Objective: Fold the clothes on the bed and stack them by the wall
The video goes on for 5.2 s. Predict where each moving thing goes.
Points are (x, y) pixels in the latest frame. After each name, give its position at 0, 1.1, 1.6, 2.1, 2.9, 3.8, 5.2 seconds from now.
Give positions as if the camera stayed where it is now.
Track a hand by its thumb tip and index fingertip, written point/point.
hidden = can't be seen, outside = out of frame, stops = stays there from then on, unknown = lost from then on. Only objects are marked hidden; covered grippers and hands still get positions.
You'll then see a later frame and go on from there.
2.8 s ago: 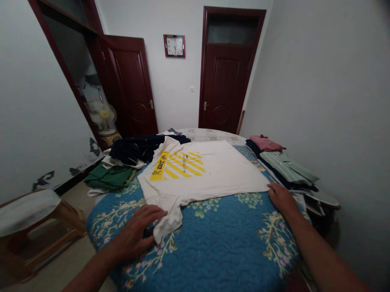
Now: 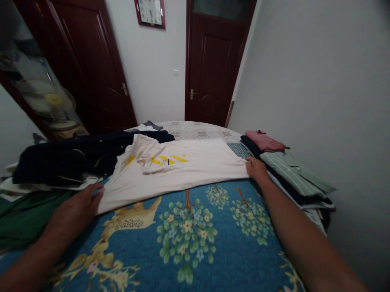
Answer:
white T-shirt with yellow print: (186, 165) (194, 195) (195, 192) (193, 192) (198, 192) (201, 190) (197, 194)
left hand: (104, 192)/(104, 189) (86, 225)/(89, 214) (142, 185)/(145, 182) (133, 179)/(133, 175) (133, 184)/(138, 176) (129, 189)/(133, 175) (140, 195)/(145, 192)
right hand: (249, 162)/(245, 160) (276, 190)/(273, 185) (261, 186)/(257, 185) (258, 180)/(256, 180) (213, 196)/(208, 193) (170, 186)/(167, 188) (159, 183)/(158, 184)

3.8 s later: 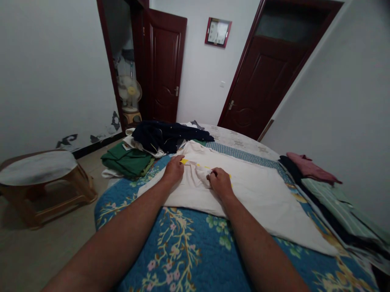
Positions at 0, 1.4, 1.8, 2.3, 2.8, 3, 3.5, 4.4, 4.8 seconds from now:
left hand: (183, 165)/(186, 157) (194, 171)/(195, 171) (187, 163)/(188, 164) (183, 165)/(185, 164) (180, 165)/(182, 160) (177, 164)/(178, 162) (177, 164)/(179, 162) (190, 157)/(189, 160) (187, 157)/(188, 156)
right hand: (213, 174)/(209, 175) (207, 168)/(204, 169) (202, 176)/(200, 168) (215, 176)/(212, 177) (215, 173)/(213, 174) (217, 173)/(214, 173) (212, 174)/(210, 174) (210, 191)/(206, 188) (210, 192)/(206, 182)

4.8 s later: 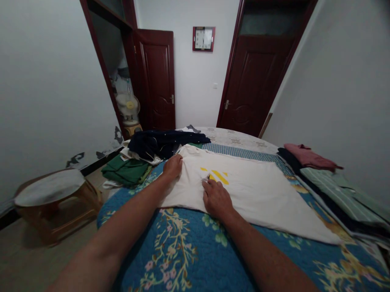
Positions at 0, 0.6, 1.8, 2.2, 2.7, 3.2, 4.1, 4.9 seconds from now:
left hand: (182, 161)/(184, 161) (194, 189)/(188, 175) (209, 186)/(207, 173) (210, 186)/(207, 174) (210, 187)/(207, 174) (208, 186)/(203, 174) (207, 184)/(205, 173) (203, 173)/(201, 166)
right hand: (206, 192)/(203, 183) (204, 193)/(206, 180) (270, 182)/(275, 177) (275, 183)/(278, 179) (277, 186)/(280, 182) (264, 180)/(266, 173) (234, 185)/(233, 176) (257, 167)/(259, 164)

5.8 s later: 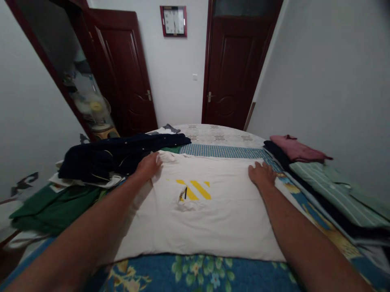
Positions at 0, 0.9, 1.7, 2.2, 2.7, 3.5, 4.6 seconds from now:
white T-shirt with yellow print: (206, 201) (205, 206) (204, 202) (204, 219) (213, 215) stops
right hand: (253, 166)/(257, 163) (261, 161)/(260, 158) unknown

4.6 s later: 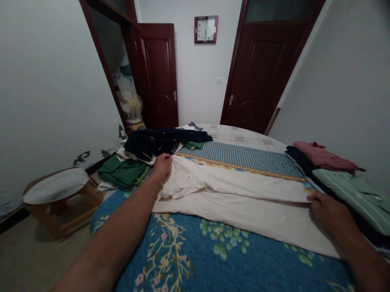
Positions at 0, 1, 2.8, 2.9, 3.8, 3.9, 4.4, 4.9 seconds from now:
white T-shirt with yellow print: (232, 197) (223, 193) (230, 197) (230, 197) (230, 194) (228, 193) (231, 194) (233, 196)
right hand: (311, 203)/(308, 201) (320, 202)/(311, 200) (303, 181)/(305, 176) unknown

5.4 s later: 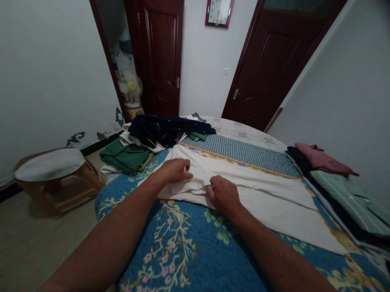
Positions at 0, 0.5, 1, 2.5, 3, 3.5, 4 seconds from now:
left hand: (189, 178)/(187, 171) (181, 192)/(183, 189) (184, 179)/(178, 180) (179, 157)/(179, 148) (178, 159)/(176, 153) (184, 153)/(179, 149) (183, 150)/(181, 143)

